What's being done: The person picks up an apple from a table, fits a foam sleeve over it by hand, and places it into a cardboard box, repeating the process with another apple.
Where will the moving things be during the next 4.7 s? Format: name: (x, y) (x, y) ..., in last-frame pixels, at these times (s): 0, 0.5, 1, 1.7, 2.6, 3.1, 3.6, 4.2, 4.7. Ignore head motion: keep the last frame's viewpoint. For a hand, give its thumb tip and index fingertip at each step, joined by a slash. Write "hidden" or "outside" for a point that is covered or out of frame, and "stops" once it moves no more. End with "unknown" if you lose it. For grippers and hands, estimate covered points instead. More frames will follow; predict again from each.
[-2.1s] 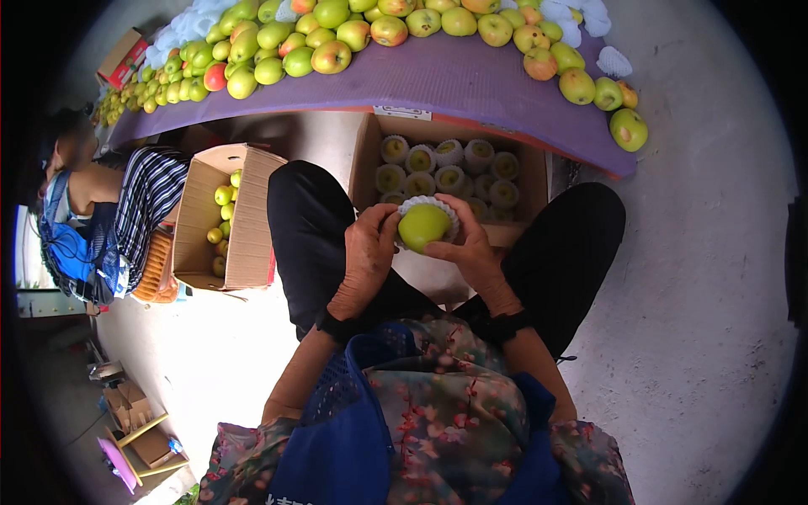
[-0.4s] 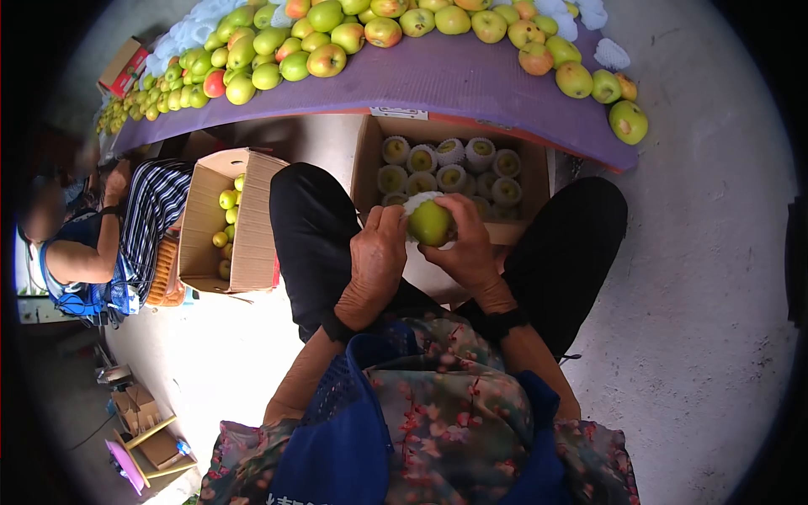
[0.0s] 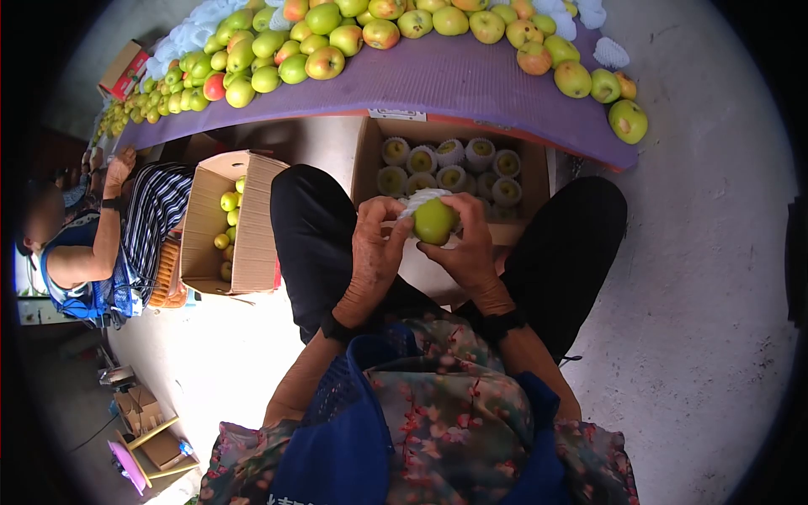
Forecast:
green apple: (434, 221) (435, 221) (439, 223) (454, 210) (425, 208) (412, 202) (445, 206) (435, 216) (434, 211)
white foam net sleeve: (423, 205) (423, 208) (429, 209) (451, 204) (424, 209) (413, 213) (435, 214) (415, 218) (422, 219)
left hand: (409, 219)/(399, 207) (414, 230)/(402, 208) (416, 232)/(410, 221) (377, 207)/(396, 204) (406, 226)/(424, 209) (407, 230)/(409, 193) (410, 226)/(414, 202) (394, 219)/(396, 210) (408, 236)/(408, 195)
right hand: (425, 246)/(445, 199) (426, 245)/(448, 200) (423, 246)/(452, 188) (434, 239)/(475, 189) (424, 244)/(446, 193) (431, 246)/(451, 204) (428, 242)/(461, 186) (412, 254)/(443, 191) (410, 250)/(455, 182)

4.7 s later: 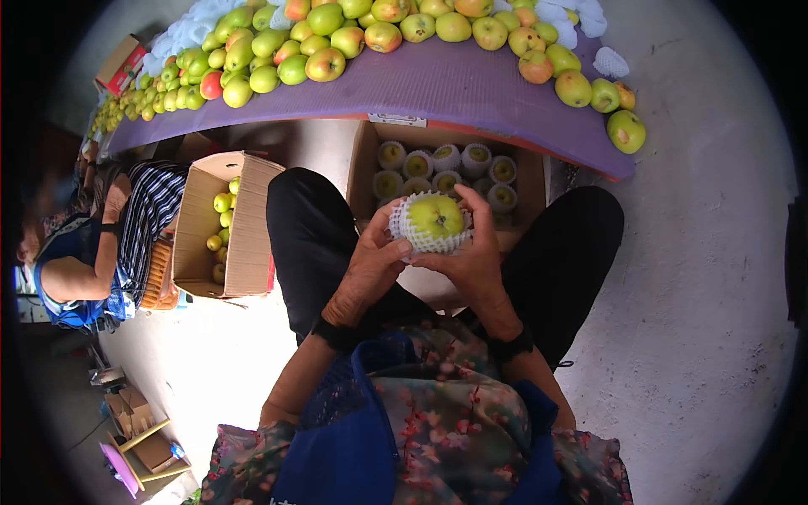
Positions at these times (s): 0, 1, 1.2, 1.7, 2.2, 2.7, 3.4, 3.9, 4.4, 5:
green apple: (436, 220) (403, 216) (406, 217) (396, 236) (412, 253) (406, 245) (426, 237) (429, 239) (442, 229) (394, 236)
white foam net sleeve: (423, 227) (416, 228) (416, 229) (397, 236) (410, 245) (404, 238) (404, 237) (412, 242) (422, 212) (386, 213)
left hand: (410, 244)/(409, 202) (367, 213)/(408, 200) (371, 214)/(407, 201) (386, 259)/(386, 201) (407, 276)/(403, 215) (405, 266)/(397, 211) (384, 239)/(384, 218) (418, 272)/(408, 207) (396, 240)/(418, 262) (375, 219)/(406, 212)
right hand: (411, 259)/(457, 191) (393, 259)/(438, 191) (393, 258)/(438, 191) (428, 245)/(437, 207) (434, 228)/(432, 223) (423, 251)/(426, 219) (410, 269)/(427, 208) (413, 268)/(428, 209) (420, 248)/(454, 196) (420, 226)/(448, 177)

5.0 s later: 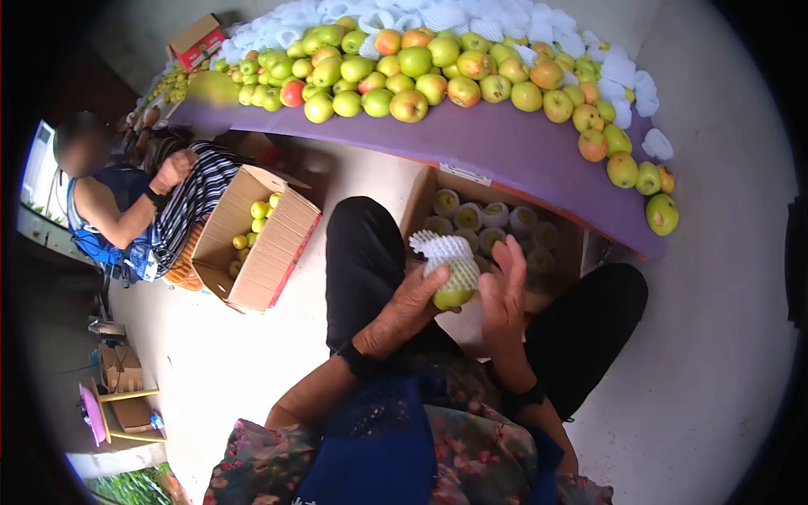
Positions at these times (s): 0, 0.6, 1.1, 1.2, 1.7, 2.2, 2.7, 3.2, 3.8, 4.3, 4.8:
green apple: (452, 283) (462, 269) (467, 269) (467, 269) (454, 266) (462, 268) (461, 273) (447, 276) (440, 271) (441, 277) (446, 281)
white foam net sleeve: (448, 261) (457, 252) (462, 249) (463, 249) (451, 253) (463, 259) (462, 266) (446, 273) (439, 265) (446, 269) (449, 276)
left hand: (441, 266)/(464, 263) (440, 256)/(462, 252) (424, 253)/(473, 246) (424, 247)/(474, 241) (408, 242)/(453, 237) (415, 246)/(462, 248) (420, 245)/(462, 246) (408, 241)/(459, 241) (397, 241)/(437, 250) (403, 246)/(439, 255) (413, 248)/(446, 261)
right hand: (479, 279)/(508, 240) (452, 285)/(472, 256) (452, 292)/(485, 245) (446, 294)/(486, 247) (426, 300)/(483, 249) (432, 295)/(472, 251) (429, 295)/(478, 258) (416, 312)/(480, 251) (430, 299)/(450, 273) (436, 300)/(444, 286) (433, 301)/(446, 280)

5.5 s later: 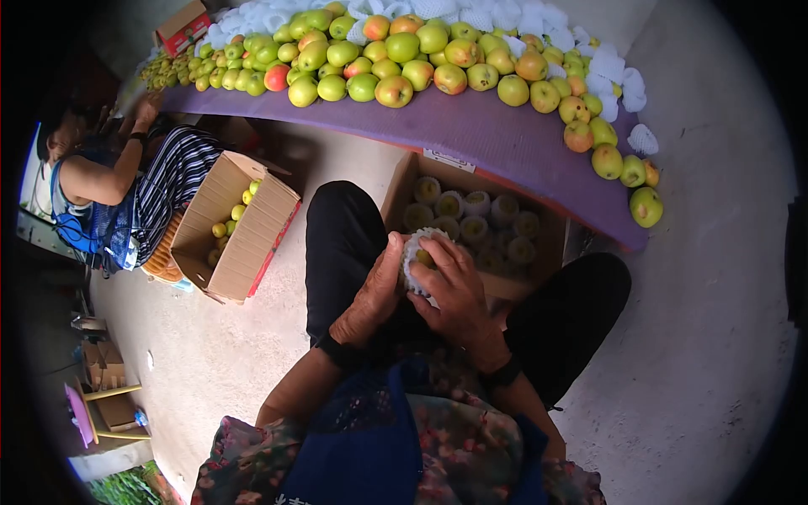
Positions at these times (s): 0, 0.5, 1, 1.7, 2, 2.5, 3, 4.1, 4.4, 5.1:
green apple: (427, 261) (429, 260) (419, 257) (430, 283) (432, 285) (428, 276) (419, 270) (438, 262) (435, 274) (447, 275)
white foam net sleeve: (425, 260) (429, 258) (419, 257) (428, 283) (432, 285) (429, 279) (420, 273) (437, 264) (435, 275) (448, 279)
left hand: (387, 231)/(432, 239) (404, 240)/(430, 246) (380, 231)/(419, 238) (404, 240)/(431, 253) (408, 238)/(437, 254) (395, 237)/(433, 248) (381, 231)/(425, 236) (395, 235)/(432, 233) (426, 262)/(438, 249) (436, 262)/(449, 251)
right hand: (417, 294)/(415, 267) (421, 291)/(412, 272) (426, 296)/(428, 276) (449, 269)/(448, 260) (460, 262)/(460, 261) (467, 259)/(469, 259) (461, 267)/(463, 256) (409, 296)/(469, 231) (414, 305)/(467, 232) (418, 304)/(471, 247)

